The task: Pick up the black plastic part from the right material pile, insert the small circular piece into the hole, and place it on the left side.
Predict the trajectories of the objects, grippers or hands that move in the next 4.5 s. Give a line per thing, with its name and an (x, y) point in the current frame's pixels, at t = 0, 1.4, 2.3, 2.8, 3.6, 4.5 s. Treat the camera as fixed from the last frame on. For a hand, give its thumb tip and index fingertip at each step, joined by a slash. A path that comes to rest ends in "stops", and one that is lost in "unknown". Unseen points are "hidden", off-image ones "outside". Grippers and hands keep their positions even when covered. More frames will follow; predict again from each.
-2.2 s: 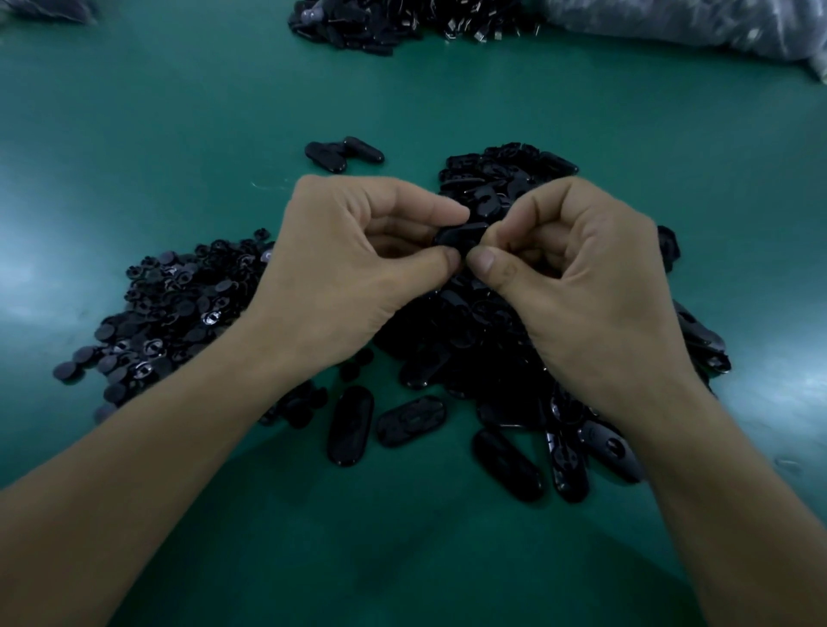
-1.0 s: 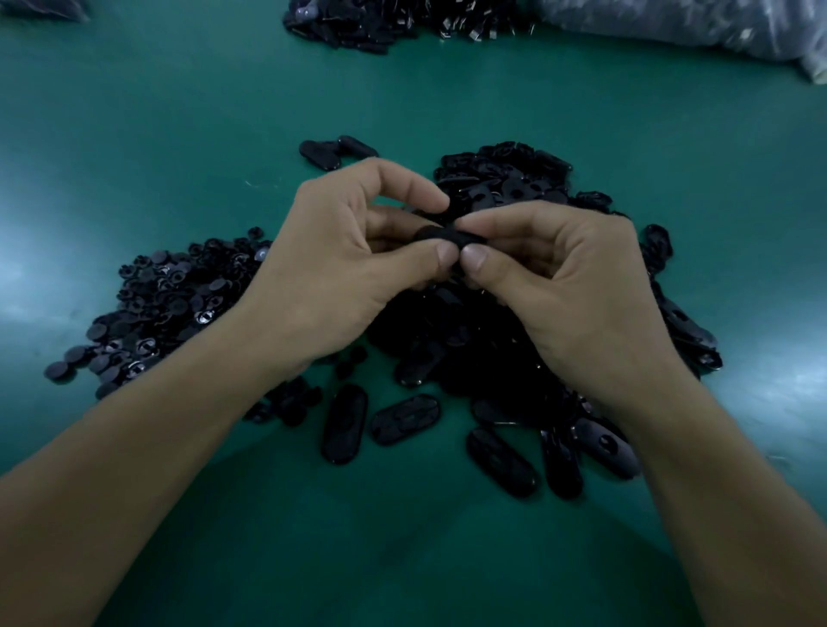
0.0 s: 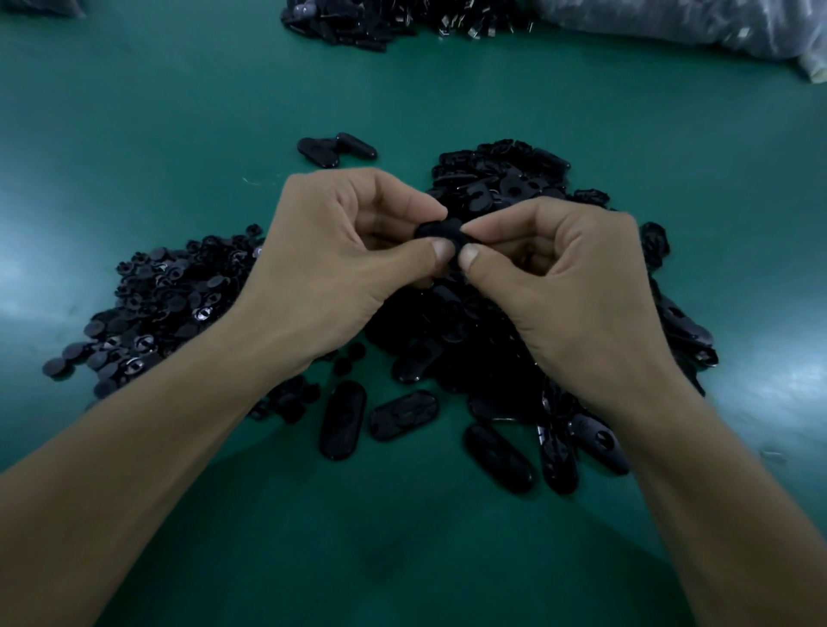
black oval plastic plate: (445, 234) (330, 144) (322, 148) stops
black oval plastic plate: hidden (449, 243) (469, 217) (395, 159) (411, 170) (458, 218)
small black round piece: (355, 350) (355, 350) (355, 350) (349, 352) (446, 239) (477, 232)
left hand: (446, 251)/(441, 223) (354, 120)/(342, 132) (442, 217)/(452, 213) (380, 161)/(377, 164) (400, 170)/(396, 185) (439, 227)/(446, 206)
right hand: (455, 248)/(457, 238) (445, 250)/(436, 242) (493, 214)/(490, 195) (347, 351)/(346, 332) (454, 231)/(437, 241) (476, 228)/(536, 214)

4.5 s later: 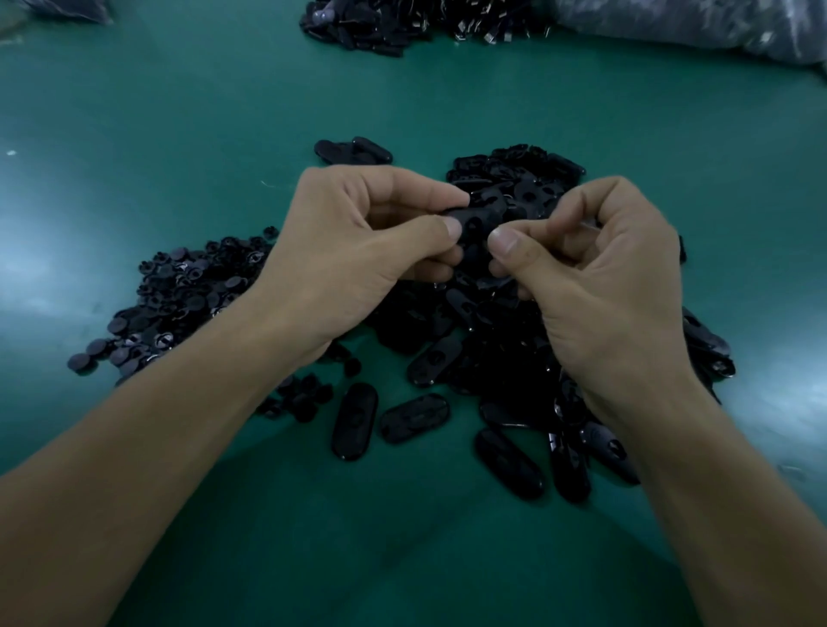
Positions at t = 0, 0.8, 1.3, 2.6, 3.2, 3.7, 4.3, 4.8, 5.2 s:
black oval plastic plate: (473, 224) (480, 243) (470, 261) (468, 240) (465, 236) (370, 156) (356, 164) stops
black oval plastic plate: hidden hidden hidden hidden hidden hidden hidden (478, 290) (458, 247)
left hand: (454, 232)/(461, 211) (474, 261)/(485, 235) (467, 274)/(474, 248) (468, 251)/(476, 222) (466, 242)/(472, 215) (366, 154)/(351, 137) (368, 151)/(346, 145) (423, 155)/(403, 180) (452, 200)/(437, 270)
right hand: (490, 234)/(551, 221) (488, 254)/(545, 250) (485, 263)/(490, 266) (472, 247)/(480, 231) (480, 246)/(477, 225) (436, 296)/(452, 256) (450, 302)/(459, 282) (488, 282)/(468, 253) (490, 257)/(479, 243)

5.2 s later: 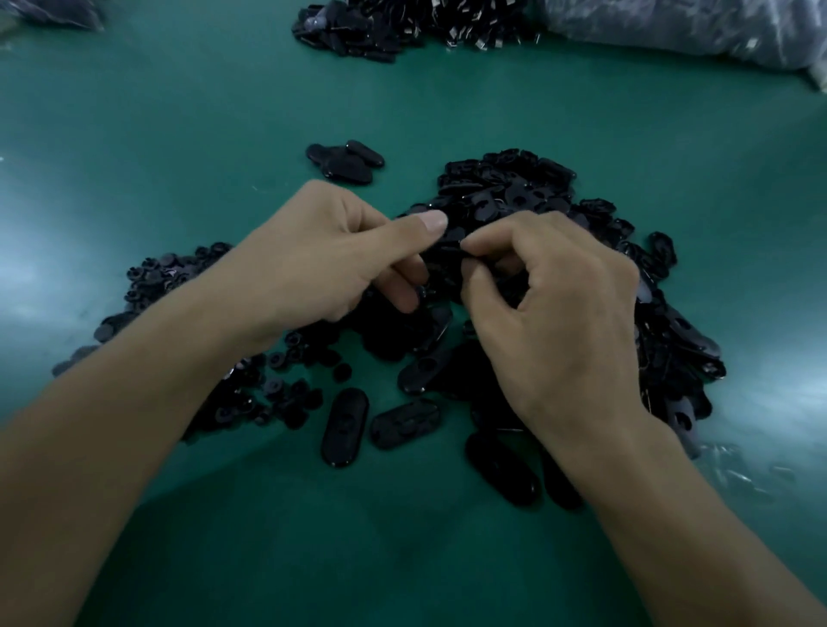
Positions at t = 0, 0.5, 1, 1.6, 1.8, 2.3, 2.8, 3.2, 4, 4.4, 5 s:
black oval plastic plate: (447, 251) (385, 178) (384, 179) (439, 228) (447, 219) (448, 229) (457, 223) (468, 218) (458, 241) stops
small black round piece: (341, 372) (341, 372) (344, 356) (473, 238) (479, 234) (470, 233) (480, 243) (475, 232) (469, 243) stops
left hand: (440, 205)/(426, 274) (371, 174)/(377, 192) (374, 178)/(383, 189) (428, 235)/(445, 224) (430, 241)/(455, 214) (440, 248)/(454, 221) (442, 243)/(439, 233) (462, 245)/(456, 211) (467, 267)/(457, 222) (466, 283)/(449, 234) (458, 266)/(440, 233)
right hand: (479, 261)/(468, 247) (341, 353)/(371, 344) (343, 344)/(348, 337) (475, 236)/(496, 212) (475, 242)/(485, 226) (470, 240)/(470, 221) (480, 240)/(530, 221) (476, 228)/(523, 221) (474, 243)/(520, 238) (470, 257)/(513, 246) (450, 264)/(497, 267)

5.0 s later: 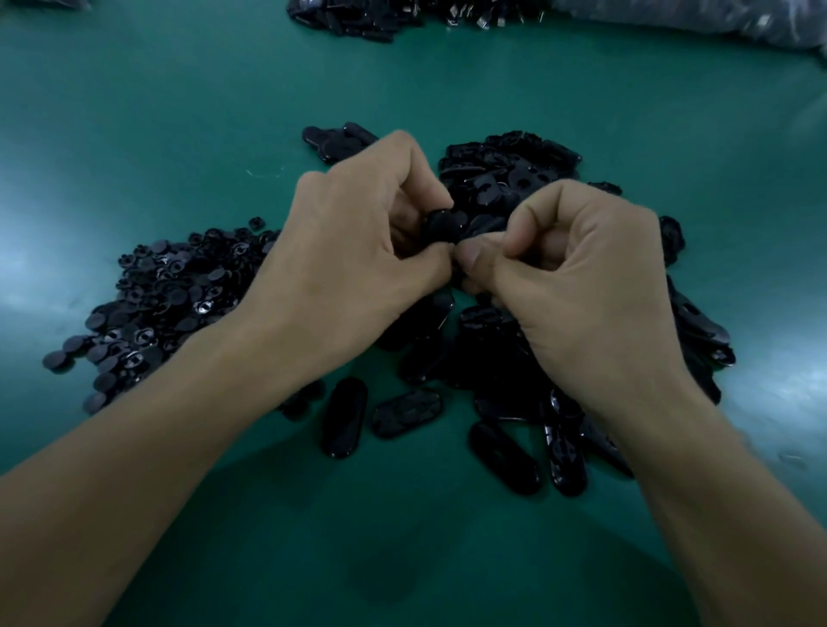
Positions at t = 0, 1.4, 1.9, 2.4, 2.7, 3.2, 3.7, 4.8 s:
black oval plastic plate: (459, 226) (462, 213) (465, 223) (453, 224) (384, 164) (344, 151) (356, 148) (358, 146)
left hand: (461, 250)/(443, 215) (467, 228)/(461, 209) (470, 235)/(460, 219) (458, 229)/(443, 217) (386, 162)/(366, 160) (349, 139)/(331, 133) (354, 117)/(342, 114) (436, 244)/(403, 254)
right hand: (453, 248)/(503, 250) (470, 229)/(467, 213) (468, 236)/(469, 230) (472, 235)/(457, 213) (486, 239)/(478, 211) (412, 304)/(440, 268) (415, 301)/(454, 256) (410, 311)/(442, 258)

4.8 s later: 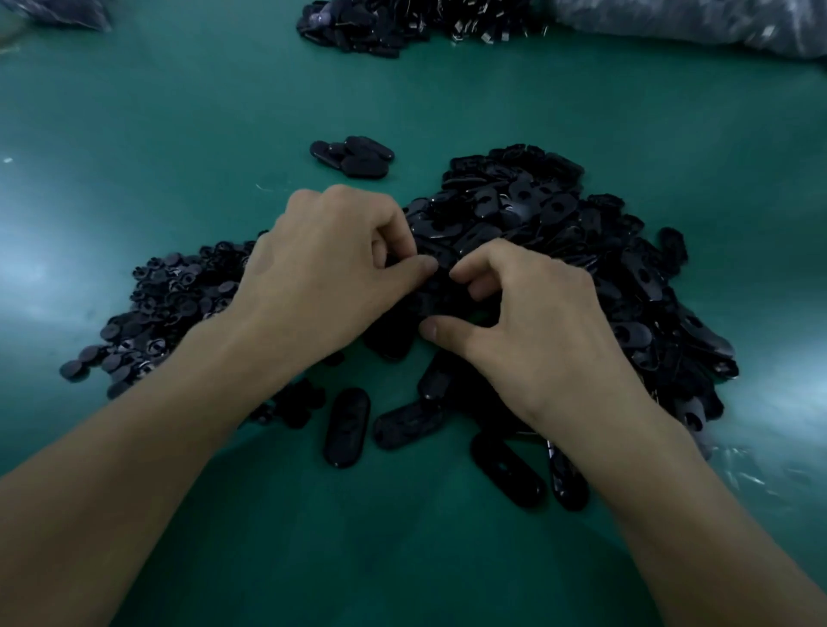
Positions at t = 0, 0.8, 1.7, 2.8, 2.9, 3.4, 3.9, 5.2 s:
black oval plastic plate: (441, 282) (477, 234) (376, 160) (410, 196) (423, 202) (456, 222) (466, 232) (461, 227)
small black round piece: (335, 357) (335, 357) (340, 346) (464, 227) (478, 235) (478, 223) (475, 239) hidden
left hand: (439, 256)/(407, 266) (445, 210)/(464, 225) (386, 152)/(364, 159) (406, 193)/(397, 176) (417, 207)/(408, 187) (446, 242)/(447, 212) (461, 252)/(460, 217) (462, 247)/(462, 210)
right hand: (414, 322)/(445, 270) (506, 214)/(501, 230) (341, 341)/(350, 323) (469, 230)/(448, 211) (485, 234)/(465, 211) (480, 226)/(474, 202) (475, 237)/(522, 217) (475, 233)/(485, 221)

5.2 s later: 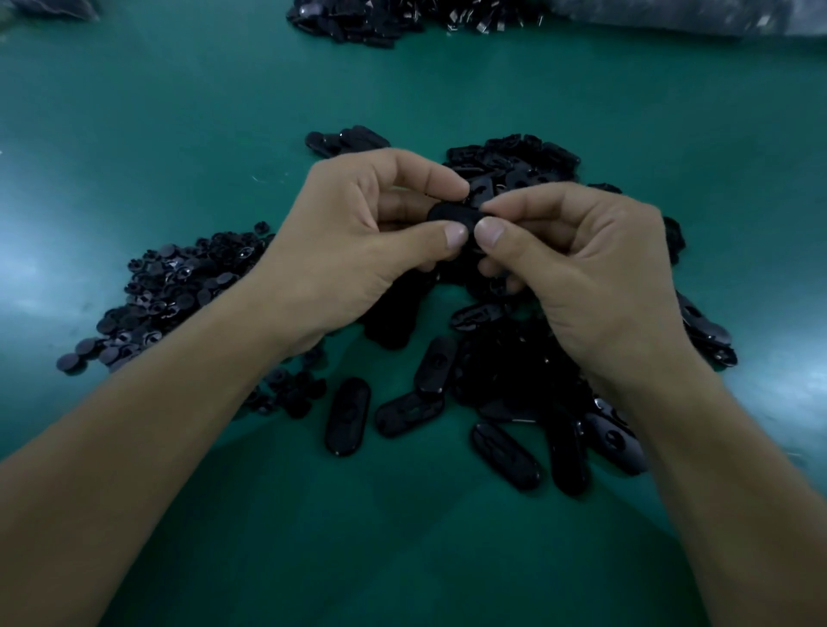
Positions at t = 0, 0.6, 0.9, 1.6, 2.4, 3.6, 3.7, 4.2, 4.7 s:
black oval plastic plate: (460, 217) (462, 229) (459, 232) (375, 160) (358, 170) hidden hidden hidden hidden
black oval plastic plate: hidden hidden hidden hidden (502, 280) (397, 162) (397, 163) (398, 174) (404, 184)
left hand: (461, 238)/(461, 200) (464, 249)/(461, 214) (461, 249)/(460, 219) (372, 161)/(365, 142) (348, 125)/(336, 124) (374, 154)/(388, 156) (374, 155)/(388, 155) (376, 161)/(390, 161) (388, 171)/(399, 169)
right hand: (475, 223)/(484, 211) (468, 244)/(483, 231) (465, 241)/(484, 237) (471, 258)/(465, 256) (471, 248)/(484, 310) (356, 324)/(358, 298) (334, 336)/(329, 305) (327, 331)/(335, 321) (441, 230)/(443, 249)

